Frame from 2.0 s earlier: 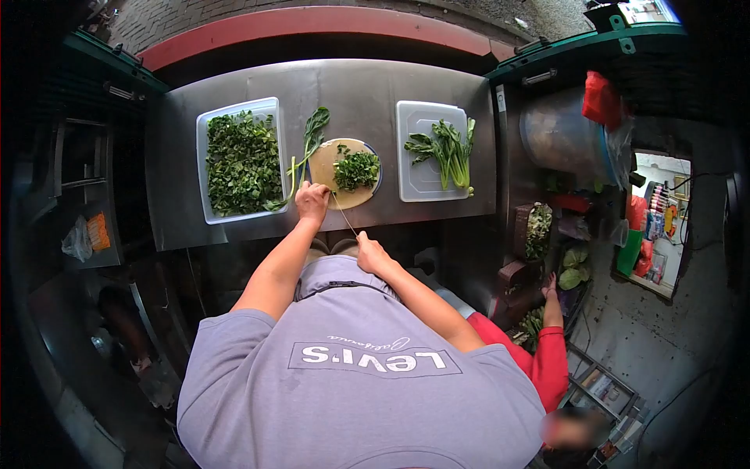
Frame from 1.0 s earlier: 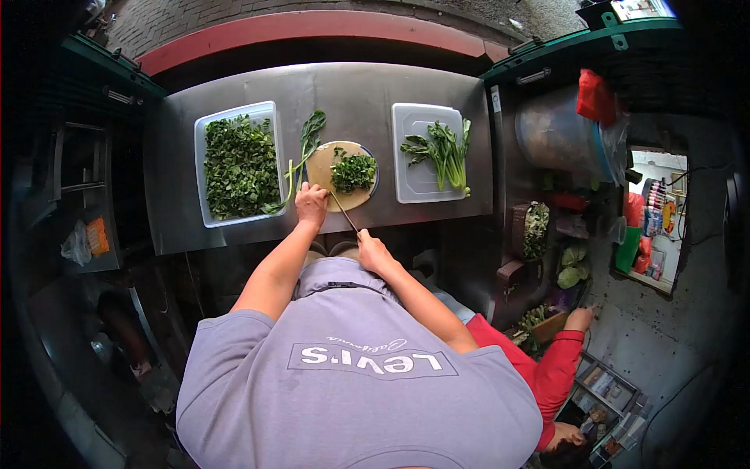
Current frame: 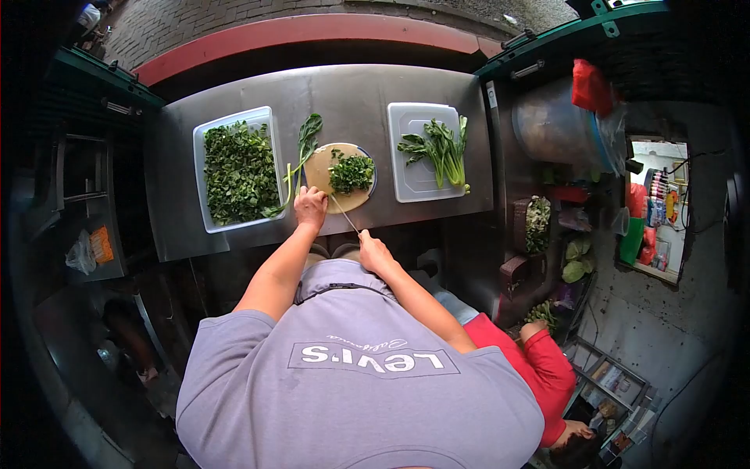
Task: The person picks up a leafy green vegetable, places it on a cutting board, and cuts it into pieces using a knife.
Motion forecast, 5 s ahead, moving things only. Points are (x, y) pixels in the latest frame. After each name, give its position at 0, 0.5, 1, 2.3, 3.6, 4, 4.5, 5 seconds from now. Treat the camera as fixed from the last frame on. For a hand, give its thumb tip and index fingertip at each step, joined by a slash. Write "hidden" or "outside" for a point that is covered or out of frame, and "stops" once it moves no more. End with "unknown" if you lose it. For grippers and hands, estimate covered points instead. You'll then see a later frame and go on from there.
kitchen knife: (347, 217) (342, 218) (339, 217) (344, 215) (344, 209) (349, 208) (352, 206) (354, 199)
long bent leafy green stalk: (288, 193) (288, 193) (288, 193) (281, 188) (272, 149) (266, 148) (269, 158) (301, 184)
left hand: (325, 199)/(324, 198) (323, 199)/(323, 197) (323, 200)/(321, 198) (296, 177)/(296, 171) (288, 170)/(284, 164) (288, 173)/(284, 165) (299, 169)/(294, 167) (291, 180)/(292, 181)
right hand: (361, 243)/(364, 239) (357, 244)/(361, 242) (354, 242)/(358, 240) (359, 241)/(362, 238) (360, 236)/(364, 234) (364, 235)/(367, 232) (366, 230)/(370, 228) (367, 223)/(369, 219)

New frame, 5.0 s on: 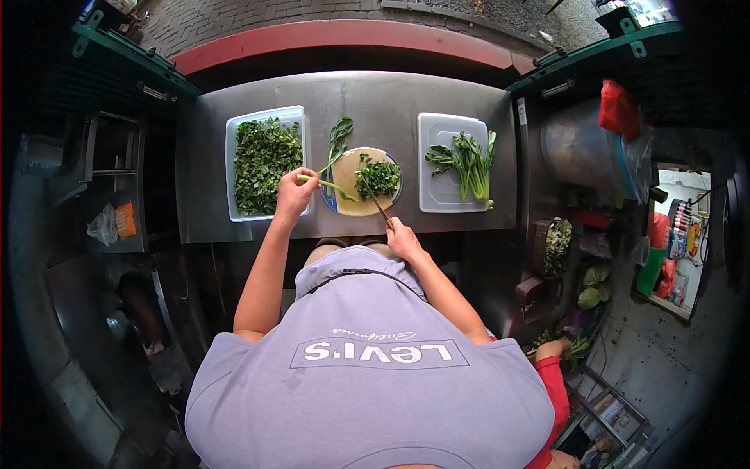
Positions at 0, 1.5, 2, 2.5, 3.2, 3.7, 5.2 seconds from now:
kitchen knife: (377, 204) (368, 217) (371, 215) (372, 215) (368, 220) (368, 212) (368, 221)
long bent leafy green stalk: (327, 184) (341, 183) (342, 182) (342, 182) (351, 188) (344, 186) (338, 172)
left hand: (316, 179)/(318, 180) (343, 229)/(341, 207) (339, 226)/(340, 207) (338, 227)/(339, 206) (335, 228)/(340, 205) (330, 213)/(330, 203) (353, 202)/(352, 200)
right hand: (387, 228)/(391, 225) (378, 233)/(380, 229) (384, 230)/(384, 226) (385, 231)/(384, 226) (388, 245)/(389, 237) (384, 231)/(385, 227) (379, 248)/(383, 247)

